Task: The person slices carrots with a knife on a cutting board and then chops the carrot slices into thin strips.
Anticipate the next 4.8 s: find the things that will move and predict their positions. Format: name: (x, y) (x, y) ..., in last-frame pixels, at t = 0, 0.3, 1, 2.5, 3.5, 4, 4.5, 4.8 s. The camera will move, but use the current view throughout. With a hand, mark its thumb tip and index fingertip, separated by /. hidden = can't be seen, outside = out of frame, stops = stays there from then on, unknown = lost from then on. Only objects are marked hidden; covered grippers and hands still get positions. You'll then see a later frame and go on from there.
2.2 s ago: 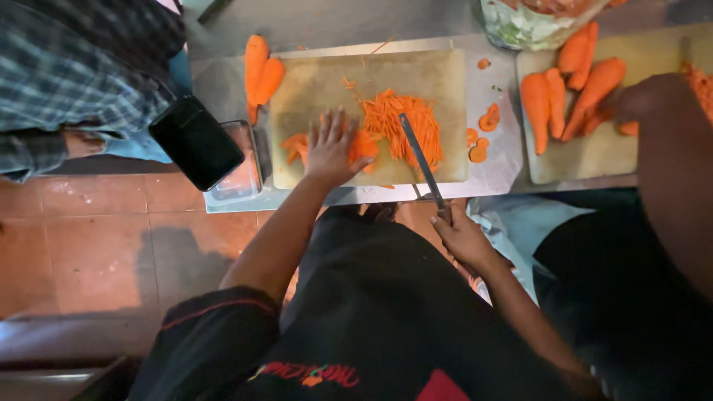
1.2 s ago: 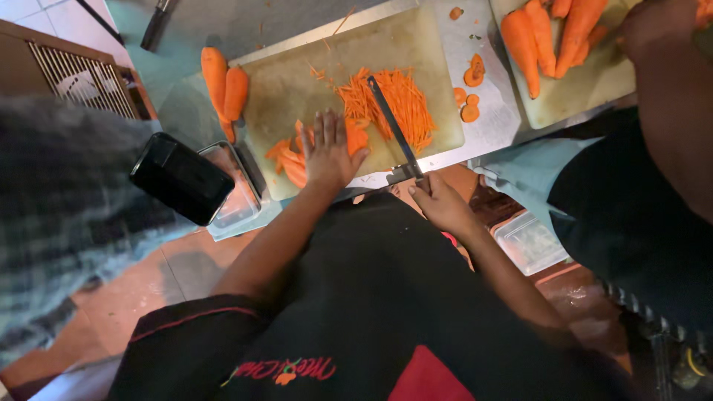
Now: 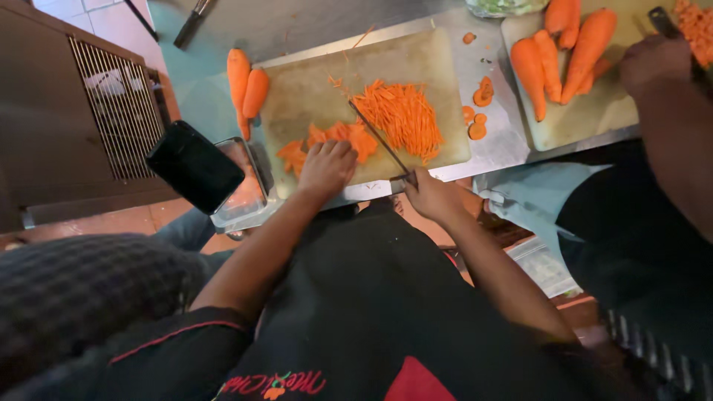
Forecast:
kitchen knife: (385, 146) (382, 152) (379, 151) (392, 160) (410, 171) (426, 176) (429, 146) (459, 142)
bunch of flat carrot slices: (329, 146) (307, 155) (321, 155) (265, 173) (274, 199) stops
single long carrot slice: hidden hidden hidden hidden (277, 133) (386, 388) hidden hidden
left hand: (353, 166)/(352, 159) (366, 162)/(358, 138) (366, 168)/(362, 143) (283, 165)/(283, 161) (268, 142)/(260, 133) outside/(324, 393) outside (350, 158)/(348, 147)
right hand: (403, 185)/(415, 179) (400, 187)/(412, 178) (397, 181)/(408, 179) (403, 199)/(414, 200) (419, 210)/(429, 212) (581, 92)/(590, 88) (601, 66)/(603, 63) (514, 150)/(518, 148)

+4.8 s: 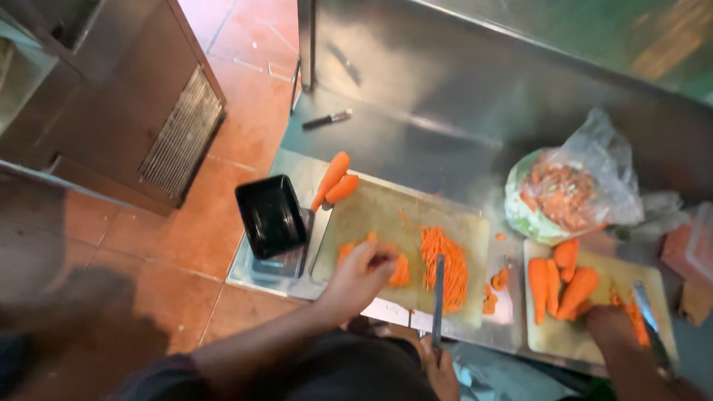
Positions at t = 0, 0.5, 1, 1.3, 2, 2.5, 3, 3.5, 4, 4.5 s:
kitchen knife: (438, 307) (429, 294) (411, 305) (408, 312) (408, 306) (403, 296) (398, 284) (398, 279) (387, 294) (393, 288)
bunch of flat carrot slices: (375, 264) (371, 265) (365, 262) (367, 262) (367, 261) (366, 260) (364, 261) stops
left hand: (395, 263)/(395, 255) (372, 267)/(367, 240) (349, 288)/(339, 238) (341, 277)/(345, 245) (380, 289)/(391, 259) (385, 287)/(394, 265) (378, 284)/(378, 278) (375, 285)/(380, 277) stops
right hand: (479, 339)/(481, 339) (419, 329)/(422, 338) (402, 350)/(406, 340) (397, 356)/(400, 361) (400, 350)/(402, 358) (394, 341)/(400, 345) (392, 323)/(401, 329) (393, 319)/(404, 325) (381, 337)/(392, 341) (385, 332)/(397, 339)

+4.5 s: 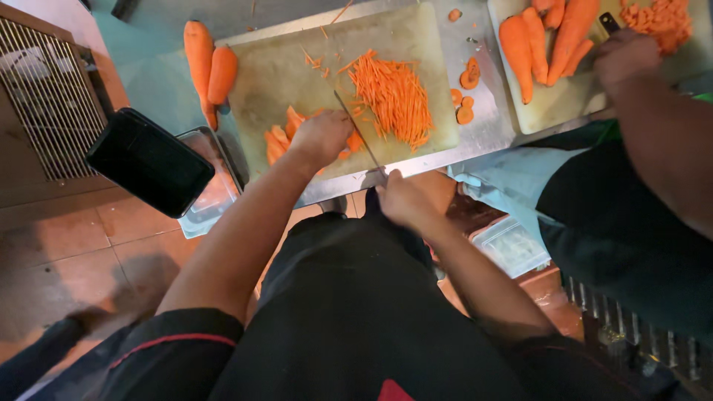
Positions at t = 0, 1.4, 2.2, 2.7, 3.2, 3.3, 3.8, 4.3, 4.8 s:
kitchen knife: (363, 140) (352, 127) (356, 144) (354, 137) (351, 134) (353, 138) (357, 140) (352, 146) (351, 146)
right hand: (377, 188)/(394, 185) (369, 172)/(379, 165) (368, 185)/(380, 178) (368, 178)/(378, 175) (369, 184)/(379, 180) (368, 184)/(376, 180) (373, 185)/(377, 185) (365, 189)/(376, 186) (364, 188)/(377, 184)

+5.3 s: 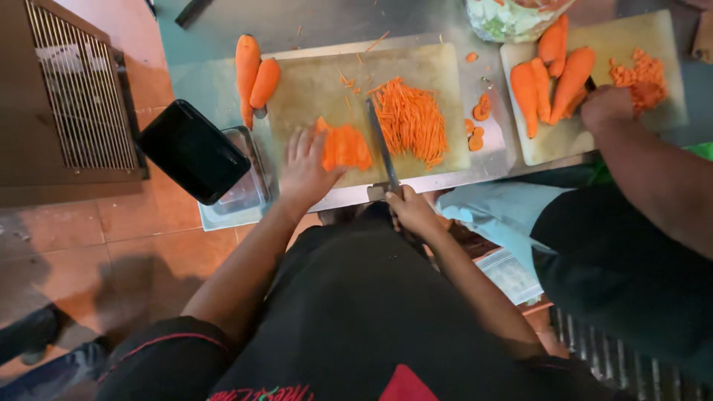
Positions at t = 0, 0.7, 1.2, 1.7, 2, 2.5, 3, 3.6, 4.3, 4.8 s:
kitchen knife: (387, 156) (385, 156) (377, 152) (374, 154) (379, 159) (378, 169) (369, 160) (367, 161) (370, 169) (365, 162)
bunch of flat carrot slices: (340, 146) (324, 143) (328, 148) (332, 156) stops
left hand: (346, 169)/(323, 128) (330, 169)/(305, 116) (344, 164)/(326, 120) (356, 172)/(357, 170) (361, 169)/(360, 165) stops
right hand: (387, 194)/(393, 201) (392, 200)/(401, 204) (387, 197)/(397, 202) (386, 199)/(397, 199) (386, 204)/(398, 206) (391, 213)/(403, 210) (374, 207)/(385, 202) (374, 207)/(385, 204) (376, 214)/(387, 212) (371, 208)/(383, 206)

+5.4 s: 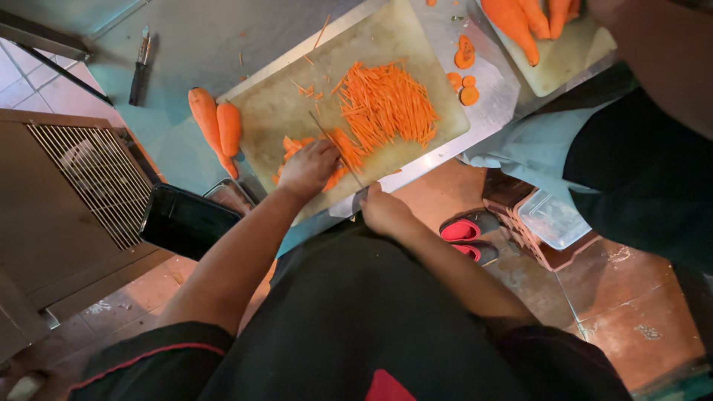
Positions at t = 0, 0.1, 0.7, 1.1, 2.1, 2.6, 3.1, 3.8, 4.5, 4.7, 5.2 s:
kitchen knife: (342, 157) (344, 160) (344, 160) (340, 159) (357, 150) (378, 141) (356, 141) (372, 151) (370, 154) (369, 148) (366, 156)
bunch of flat carrot slices: (306, 163) (305, 163) (305, 161) (305, 159) (314, 154) (325, 162) (339, 159) (340, 160) stops
left hand: (339, 166)/(337, 157) (338, 164)/(335, 157) (336, 164)/(333, 156) (336, 162)/(331, 156) (341, 164)/(311, 128) (327, 151)/(320, 133) (348, 172)/(345, 159) (348, 172)/(345, 161) (350, 172)/(348, 159) stops
right hand: (363, 202)/(377, 191) (366, 205)/(380, 199) (365, 204)/(378, 198) (357, 208)/(371, 201) (376, 196)/(387, 196) (391, 185)/(405, 187) (371, 177)/(388, 179) (388, 194)/(407, 189) (386, 198)/(402, 191) (387, 194)/(405, 187) (380, 202)/(396, 193)

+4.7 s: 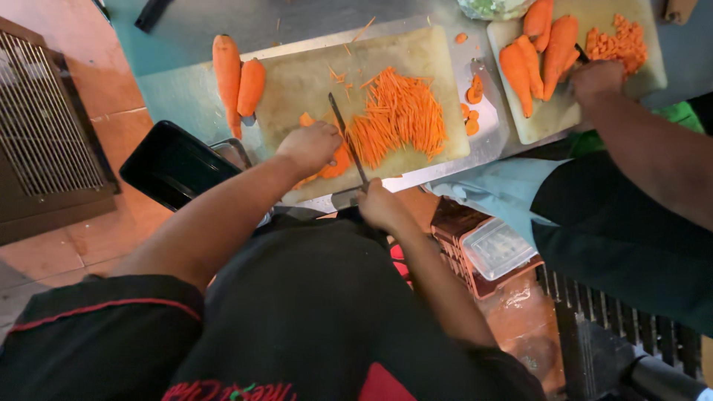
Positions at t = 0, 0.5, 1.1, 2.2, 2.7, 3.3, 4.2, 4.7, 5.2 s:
kitchen knife: (351, 146) (347, 152) (342, 153) (342, 154) (333, 156) (343, 149) (365, 142) (351, 150) (361, 156)
bunch of flat carrot slices: (323, 151) (322, 152) (317, 151) (311, 155) (310, 155) (313, 157) (302, 136) (309, 139) (307, 145)
pile of thin carrot strips: (400, 115) (400, 115) (400, 115) (400, 115) (400, 115) (408, 118) (375, 107) stops
left hand: (330, 164)/(331, 151) (333, 164)/(335, 147) (332, 159)/(334, 143) (330, 161)/(328, 142) (327, 159)/(327, 144) (330, 162)/(331, 145) (298, 130)/(283, 107) (302, 129)/(289, 110) (318, 179)/(284, 132)
right hand: (358, 194)/(374, 193) (349, 201)/(365, 197) (348, 200)/(363, 198) (348, 201)/(361, 200) (340, 201)/(348, 201) (345, 193)/(352, 194) (373, 186)/(383, 192) (360, 193)/(372, 199) (369, 202)/(376, 190)

